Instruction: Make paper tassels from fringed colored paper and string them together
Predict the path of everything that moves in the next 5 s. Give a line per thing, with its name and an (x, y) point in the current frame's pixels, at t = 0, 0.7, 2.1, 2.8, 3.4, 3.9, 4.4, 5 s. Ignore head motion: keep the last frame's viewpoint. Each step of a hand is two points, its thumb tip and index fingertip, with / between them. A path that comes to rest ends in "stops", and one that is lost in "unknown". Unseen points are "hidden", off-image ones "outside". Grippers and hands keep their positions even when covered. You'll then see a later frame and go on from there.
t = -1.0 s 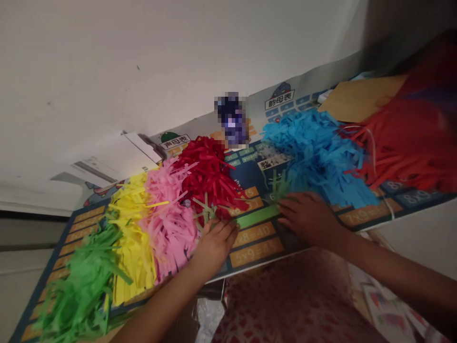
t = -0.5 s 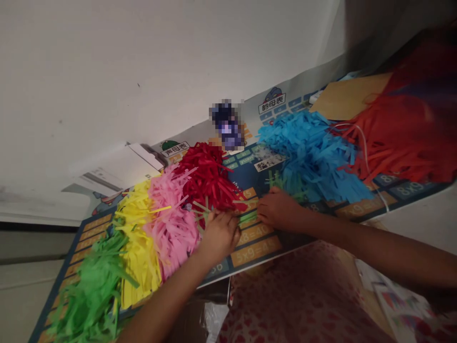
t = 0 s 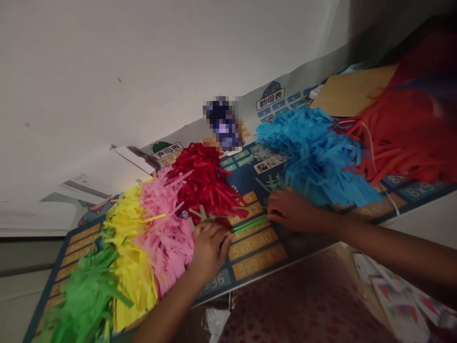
green fringed paper tassel: (249, 225) (250, 224) (245, 227) (245, 225) (247, 222) (249, 222) (245, 218) (283, 255)
left hand: (230, 235)/(231, 236) (230, 230)/(229, 233) (241, 233)/(240, 235) (236, 233)/(237, 234) (230, 229)/(230, 232) (240, 232)/(244, 230) (243, 224)/(243, 228) (239, 212)/(242, 210)
right hand: (268, 215)/(272, 215) (267, 214)/(274, 215) (252, 227)/(256, 227) (256, 224)/(258, 226) (263, 215)/(267, 216) (260, 215)/(258, 217) (249, 220)/(253, 222) (242, 212)/(242, 206)

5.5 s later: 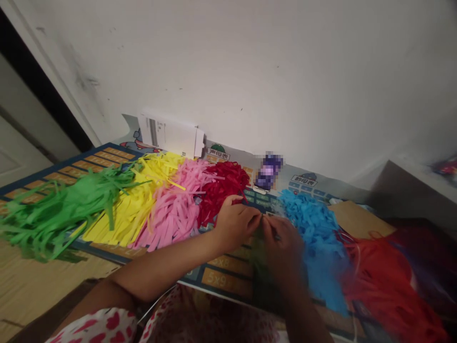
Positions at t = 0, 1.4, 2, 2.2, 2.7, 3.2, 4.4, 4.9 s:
green fringed paper tassel: (260, 250) (237, 248) (235, 251) (231, 252) (229, 255) (227, 254) (231, 249) (238, 249)
left hand: (259, 214)/(259, 217) (253, 218)/(246, 227) (254, 220)/(249, 226) (253, 217)/(249, 223) (250, 222)/(251, 226) (251, 226)/(251, 230) (254, 220)/(250, 222) (251, 228)/(251, 230)
right hand: (266, 220)/(261, 218) (287, 218)/(285, 218) (280, 220)/(280, 220) (264, 220)/(263, 220) (254, 224)/(253, 224) (251, 226)/(250, 226) (254, 224)/(251, 225) (268, 222)/(266, 216)

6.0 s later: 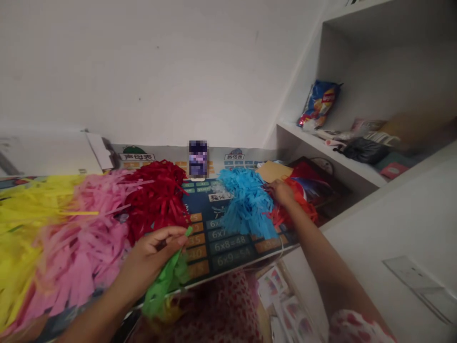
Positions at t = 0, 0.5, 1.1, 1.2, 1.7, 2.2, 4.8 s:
green fringed paper tassel: (167, 278) outside outside outside outside outside (269, 336)
white string: (278, 221) (281, 223) outside outside outside outside outside
left hand: (186, 238)/(185, 233) (170, 341)/(167, 313) outside outside outside outside (182, 339)/(186, 313)
right hand: (269, 189)/(271, 188) (276, 186)/(278, 190) outside outside outside outside (287, 319)/(288, 309)

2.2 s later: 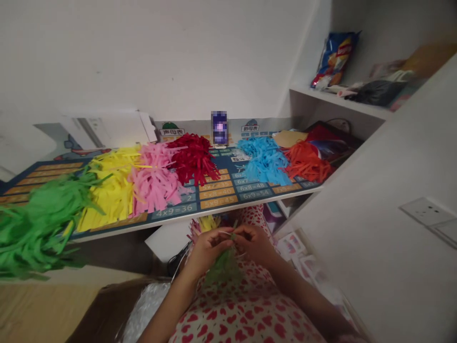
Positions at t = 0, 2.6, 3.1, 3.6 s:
green fringed paper tassel: (224, 267) (283, 235) (284, 227) (283, 225)
white string: (233, 232) (261, 251) (269, 246) (265, 248)
bunch of multicolored paper tassels: (204, 227) (259, 225) (258, 225) (254, 227)
left hand: (232, 242)/(233, 231) (220, 250)/(220, 237) (214, 243)/(214, 245) unknown
right hand: (232, 236)/(229, 239) (295, 221)/(297, 219) (299, 214)/(305, 215) (302, 207)/(304, 205)

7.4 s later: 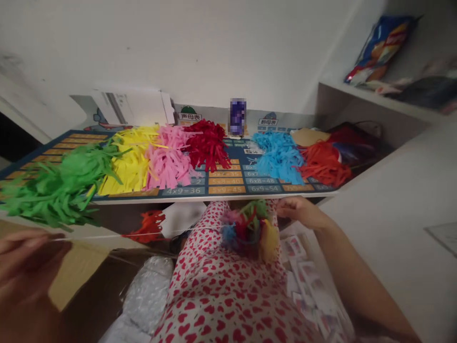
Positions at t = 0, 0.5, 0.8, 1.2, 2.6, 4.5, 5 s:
green fringed paper tassel: (256, 212) (276, 198) (244, 213) (231, 219) hidden (263, 228) (236, 221)
white string: (143, 233) (195, 219) (211, 239) (244, 196) (215, 222) (234, 211) (291, 206)
bunch of multicolored paper tassels: (248, 235) (271, 236) (257, 239) (218, 262) (221, 253) (251, 256) (232, 241)
right hand: (273, 210)/(275, 215) (298, 184)/(304, 188) (238, 197)/(242, 201) (247, 183)/(256, 185) (217, 231)/(216, 224) (228, 202)/(222, 208) unknown

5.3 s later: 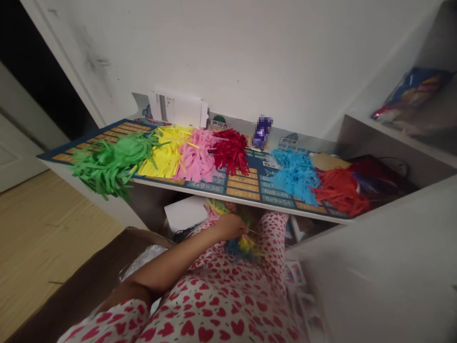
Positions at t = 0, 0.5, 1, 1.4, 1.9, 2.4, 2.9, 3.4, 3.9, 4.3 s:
green fringed paper tassel: (251, 225) (258, 229) (265, 233) (275, 237) (292, 244) (306, 234) (316, 226) (341, 216) (282, 208) (291, 260)
white string: (286, 244) (240, 224) (230, 206) (259, 188) (284, 209) (294, 216) (226, 235) (378, 241) (331, 221) (316, 218)
bunch of multicolored paper tassels: (241, 242) (242, 239) (246, 238) (242, 222) (271, 241) (282, 251) (307, 247) (343, 257) (301, 264) (301, 266)
left hand: (247, 230)/(246, 233) (232, 224)/(233, 212) (217, 196)/(216, 201) (257, 169)/(254, 173) (270, 201)/(264, 207) (290, 214)/(287, 221) unknown

